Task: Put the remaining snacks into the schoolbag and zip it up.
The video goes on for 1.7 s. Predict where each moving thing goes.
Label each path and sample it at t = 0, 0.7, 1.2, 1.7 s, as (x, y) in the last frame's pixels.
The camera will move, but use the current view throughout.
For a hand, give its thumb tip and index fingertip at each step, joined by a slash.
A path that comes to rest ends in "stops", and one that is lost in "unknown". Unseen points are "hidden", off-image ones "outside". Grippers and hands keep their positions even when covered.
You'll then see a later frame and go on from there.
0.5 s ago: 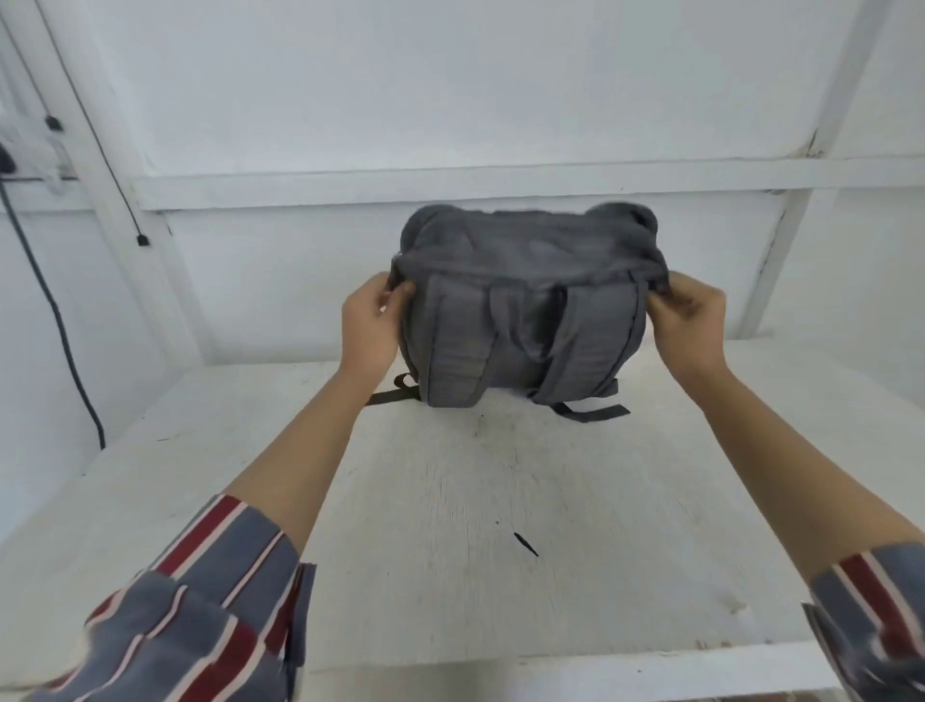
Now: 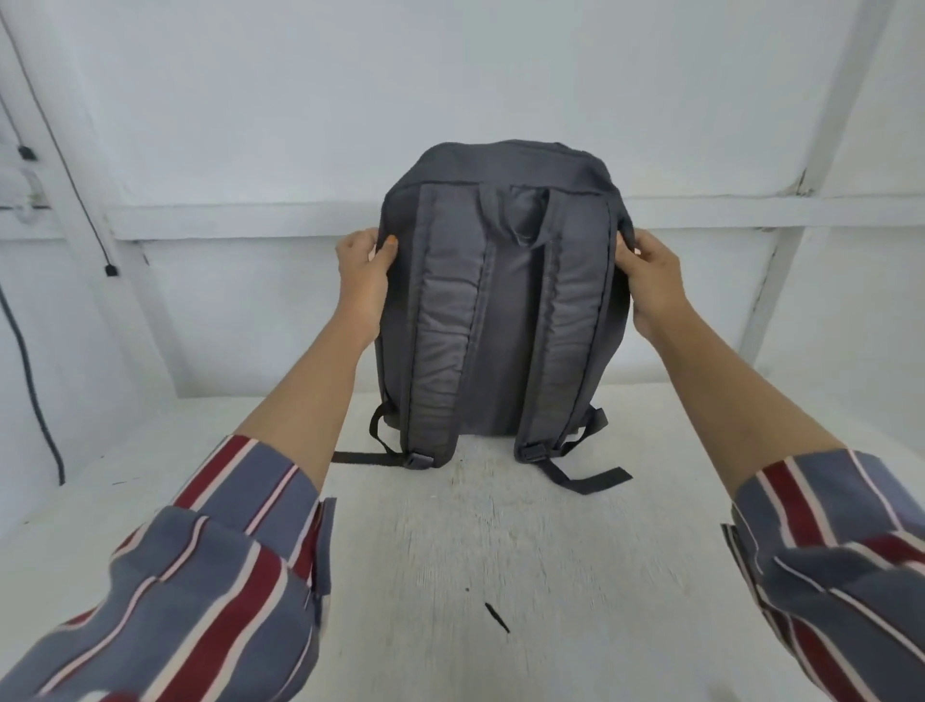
dark gray backpack: (503, 307) (496, 281) (482, 288) (483, 283)
left hand: (394, 238)/(398, 252) (391, 205)/(407, 214) (399, 206)/(405, 210) (440, 359)/(410, 314)
right hand: (603, 236)/(599, 235) (593, 197)/(587, 214) (569, 199)/(567, 201) (525, 356)/(553, 307)

